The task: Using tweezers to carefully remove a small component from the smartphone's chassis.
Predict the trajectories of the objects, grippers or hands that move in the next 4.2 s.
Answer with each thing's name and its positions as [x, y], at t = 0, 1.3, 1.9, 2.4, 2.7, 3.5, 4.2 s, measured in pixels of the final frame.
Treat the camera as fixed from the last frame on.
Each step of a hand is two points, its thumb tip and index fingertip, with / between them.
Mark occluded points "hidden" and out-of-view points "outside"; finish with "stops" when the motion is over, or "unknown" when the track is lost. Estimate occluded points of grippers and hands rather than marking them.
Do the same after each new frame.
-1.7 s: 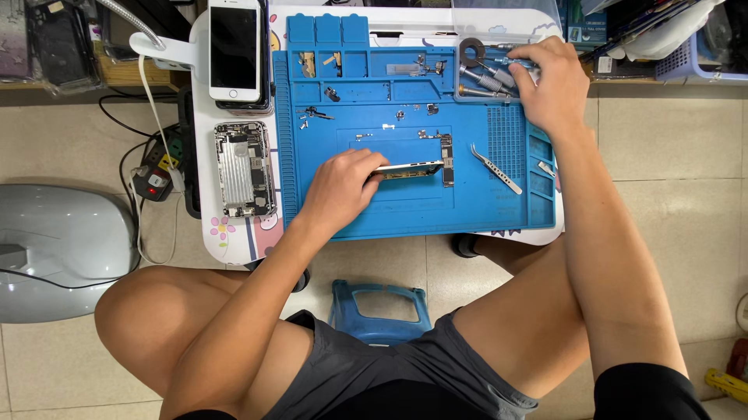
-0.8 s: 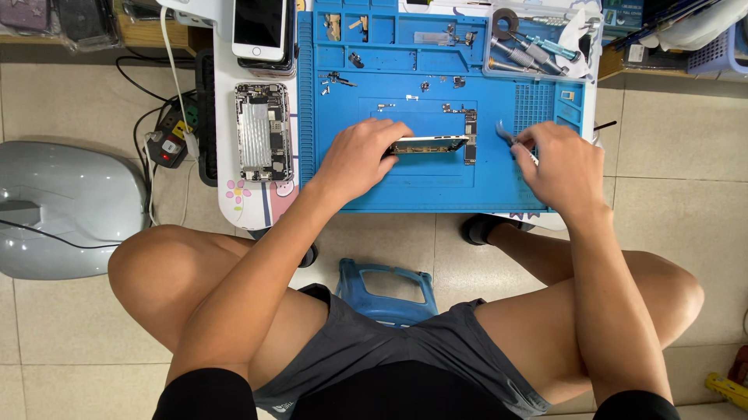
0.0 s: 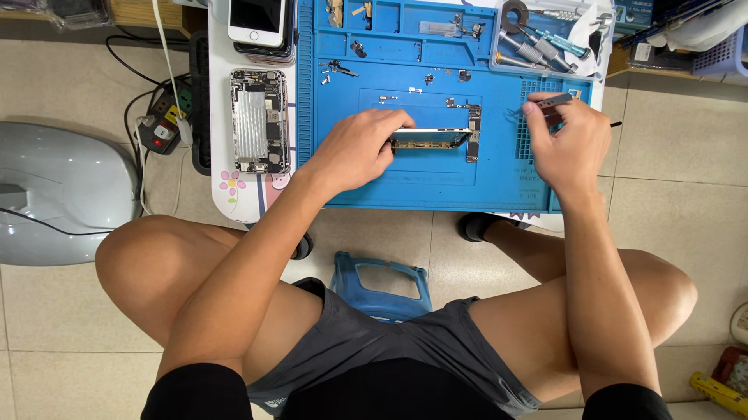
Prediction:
curved metal tweezers: [545, 104] [487, 44] [488, 45] [482, 91] [485, 113] [481, 120] [502, 122]
left hand: [384, 142]/[410, 130] [385, 143]/[409, 137] [408, 153]/[412, 135] [414, 121]/[423, 119] [417, 127]/[424, 113] [416, 128]/[423, 129] [417, 130]/[422, 129]
right hand: [534, 100]/[530, 99] [480, 43]/[474, 45] [481, 44]/[474, 44] [473, 89]/[463, 91] [470, 113]/[463, 110] [468, 121]/[457, 117] [472, 124]/[477, 113]

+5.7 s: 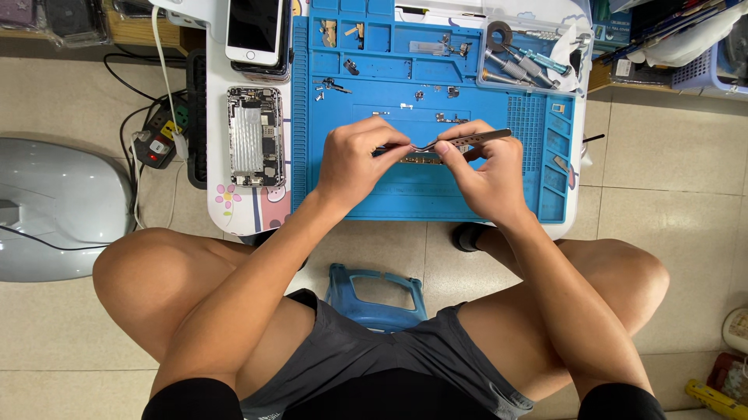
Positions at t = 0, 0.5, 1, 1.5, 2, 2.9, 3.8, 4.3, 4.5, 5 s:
curved metal tweezers: [465, 140] [462, 138] [462, 135] [466, 153] [444, 186] [419, 178] stops
left hand: [407, 141]/[409, 142] [407, 140]/[412, 145] [408, 143]/[413, 149] [410, 139]/[410, 144] [406, 125]/[387, 162] [406, 130]/[381, 167] stops
right hand: [441, 142]/[439, 140] [440, 139]/[438, 139] [441, 138]/[437, 137] [452, 147]/[449, 144] [425, 177]/[425, 177] [407, 169]/[405, 170] stops

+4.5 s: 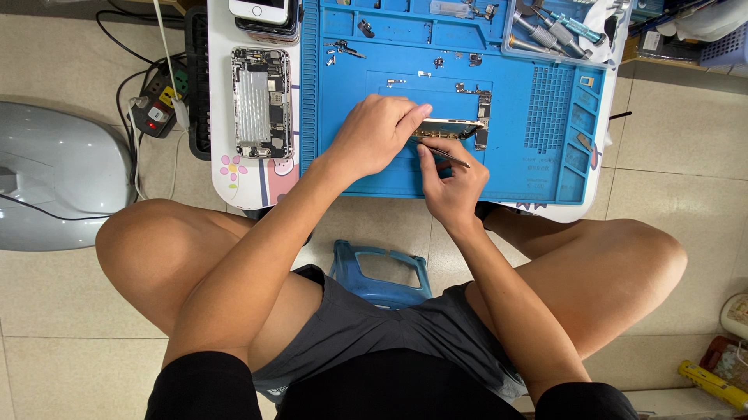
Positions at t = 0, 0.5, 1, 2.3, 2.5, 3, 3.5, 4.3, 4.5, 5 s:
open smartphone chassis: [435, 127] [434, 127] [434, 127] [432, 126] [433, 127] [430, 124] [430, 123] [431, 125] [427, 123] [413, 121]
curved metal tweezers: [443, 154] [442, 156] [442, 155] [537, 134] [533, 138] stops
blue precision screwdriver: [575, 27] [575, 27] [575, 27] [575, 27] [575, 27] [577, 27] [643, 20] [501, 99] [450, 113] [431, 115]
left hand: [425, 102]/[395, 140] [425, 102]/[395, 141] [425, 102]/[396, 141] [396, 130]/[423, 118] [396, 129]/[421, 116] [389, 128]/[421, 116] [394, 129]/[421, 110] [393, 135]/[415, 116] [394, 135]/[416, 116] [394, 135]/[419, 102]
right hand: [423, 145]/[423, 141] [422, 145]/[423, 140] [422, 144]/[423, 139] [513, 156]/[519, 131] [550, 108]/[548, 93] [593, 37]/[590, 27] [666, 8]/[662, 6] [509, 83]/[504, 84] [445, 114]/[446, 112] [428, 115]/[426, 113]

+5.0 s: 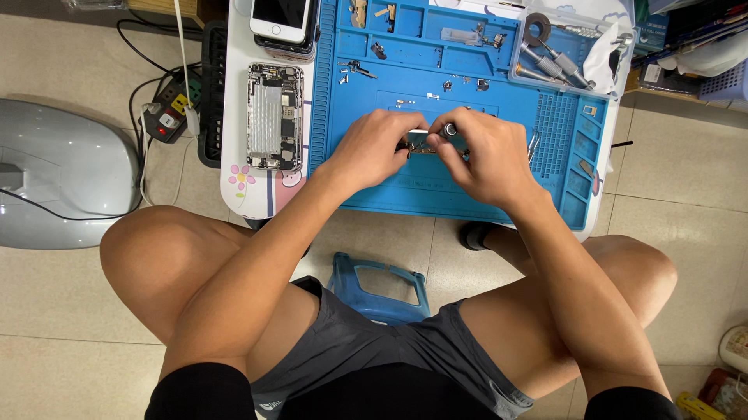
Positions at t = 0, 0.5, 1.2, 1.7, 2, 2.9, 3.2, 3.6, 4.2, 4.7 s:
open smartphone chassis: [422, 140] [420, 141] [441, 146] [443, 149] [444, 150] [444, 151] [444, 150] stops
blue precision screwdriver: [441, 135] [439, 137] [478, 117] [496, 115] [495, 116] [494, 118] [494, 118] [494, 117] [493, 118] [476, 133]
left hand: [403, 152]/[429, 122] [403, 152]/[429, 120] [436, 152]/[442, 127] [440, 136]/[443, 139] [443, 138]/[444, 133] [443, 137]/[444, 139] [443, 138]/[446, 139] [442, 138]/[445, 138] [443, 138]/[443, 132] [439, 124]/[448, 133]
right hand: [438, 135]/[436, 133] [435, 135]/[436, 133] [496, 101]/[494, 106] [527, 97]/[516, 106] [522, 99]/[513, 106] [517, 102]/[510, 111] [520, 102]/[512, 109] [518, 101]/[510, 109] [520, 101]/[512, 107] [494, 114]/[489, 123]

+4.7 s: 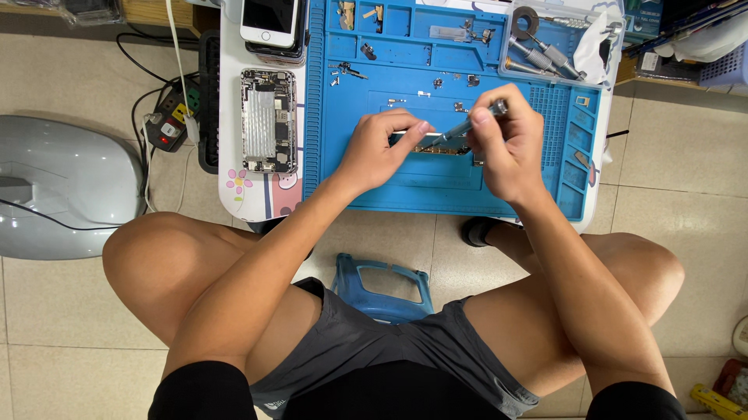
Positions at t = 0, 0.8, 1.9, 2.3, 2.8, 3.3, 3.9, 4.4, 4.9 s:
open smartphone chassis: [432, 141] [413, 141] [409, 143] [408, 143] [400, 141] stops
blue precision screwdriver: [462, 128] [430, 131] [430, 128] [427, 131] hidden hidden hidden hidden hidden
left hand: [426, 120]/[436, 129] [410, 103]/[399, 142] [406, 107]/[398, 143] [404, 112]/[407, 144] [390, 102]/[404, 143] [386, 100]/[399, 145] [387, 99]/[387, 139] [389, 99]/[408, 143] [391, 100]/[392, 142]
right hand: [478, 108]/[474, 117] [421, 125]/[428, 133] [417, 123]/[424, 131] [415, 127]/[419, 130] [415, 121]/[410, 123] [413, 119]/[412, 125] [399, 111]/[424, 126] [417, 118]/[420, 124] [412, 114]/[427, 129]

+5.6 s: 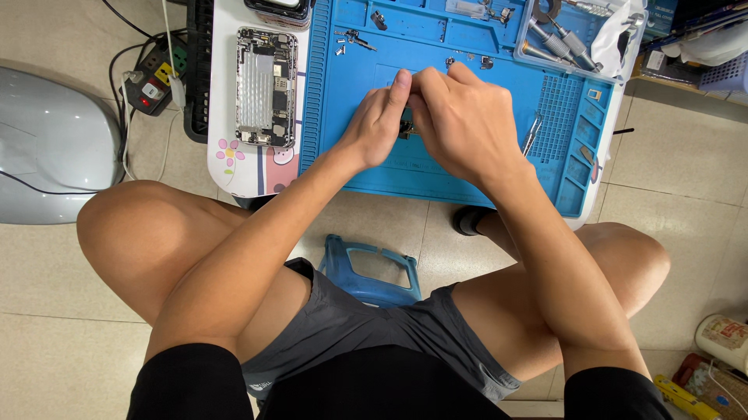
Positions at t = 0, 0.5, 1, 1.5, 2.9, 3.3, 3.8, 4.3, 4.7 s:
open smartphone chassis: [407, 123] [414, 121] [410, 121] [407, 122] [413, 122] [404, 121] [404, 126] [439, 124] [445, 123]
blue precision screwdriver: hidden hidden hidden hidden hidden hidden hidden [472, 121] [616, 72]
left hand: [406, 75]/[393, 119] [405, 74]/[421, 121] [407, 75]/[429, 123] [405, 75]/[403, 123] [399, 72]/[425, 121] [394, 77]/[409, 126] [403, 76]/[397, 117] [406, 77]/[441, 99] [422, 129]/[435, 108]
right hand: [416, 90]/[434, 104] [437, 103]/[431, 101] [431, 98]/[432, 107] [429, 101]/[432, 110] [421, 104]/[425, 111] [412, 101]/[424, 115] [415, 90]/[432, 118] [482, 107]/[476, 100] [633, 67]/[636, 66]

